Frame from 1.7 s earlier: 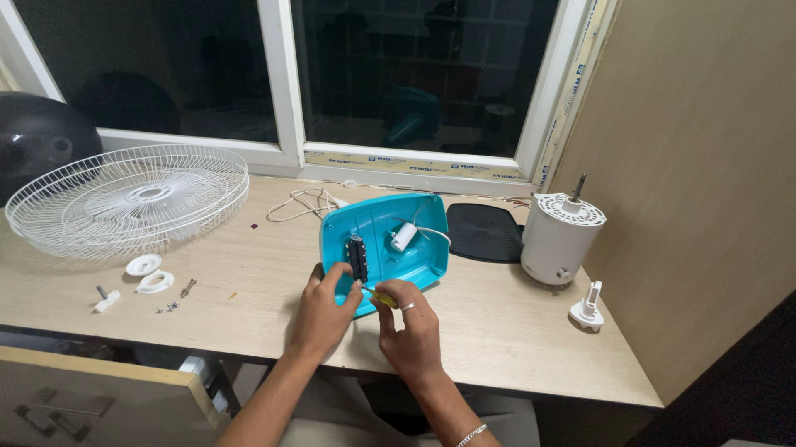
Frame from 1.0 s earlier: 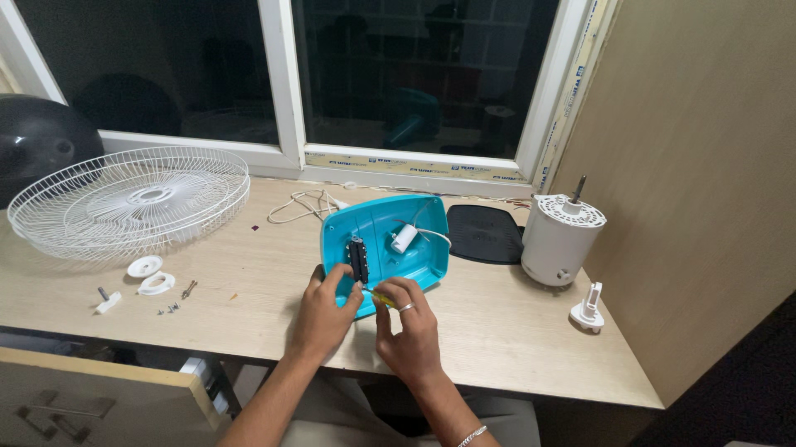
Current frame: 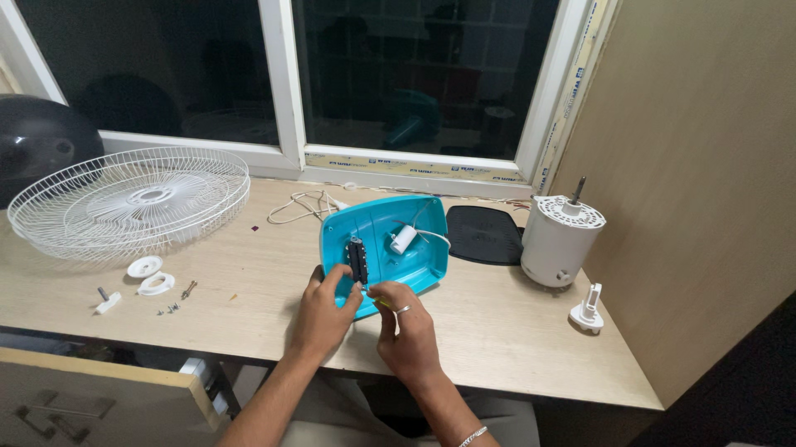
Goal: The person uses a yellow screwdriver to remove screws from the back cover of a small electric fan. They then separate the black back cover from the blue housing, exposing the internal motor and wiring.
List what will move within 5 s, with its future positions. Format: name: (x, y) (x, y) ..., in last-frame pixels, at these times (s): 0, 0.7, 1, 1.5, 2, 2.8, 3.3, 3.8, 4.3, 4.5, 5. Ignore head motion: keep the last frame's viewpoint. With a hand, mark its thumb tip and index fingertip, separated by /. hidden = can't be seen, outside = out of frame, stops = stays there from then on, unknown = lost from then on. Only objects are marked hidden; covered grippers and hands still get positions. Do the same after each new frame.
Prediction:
yellow screwdriver: (382, 299) (381, 298) (378, 294) (403, 295) (384, 301) (377, 300) (370, 301) (370, 304) stops
right hand: (380, 306)/(373, 286) (374, 303)/(377, 287) (382, 303)/(379, 280) (392, 292)/(397, 274) (370, 296)/(375, 292) (370, 298)/(375, 289) stops

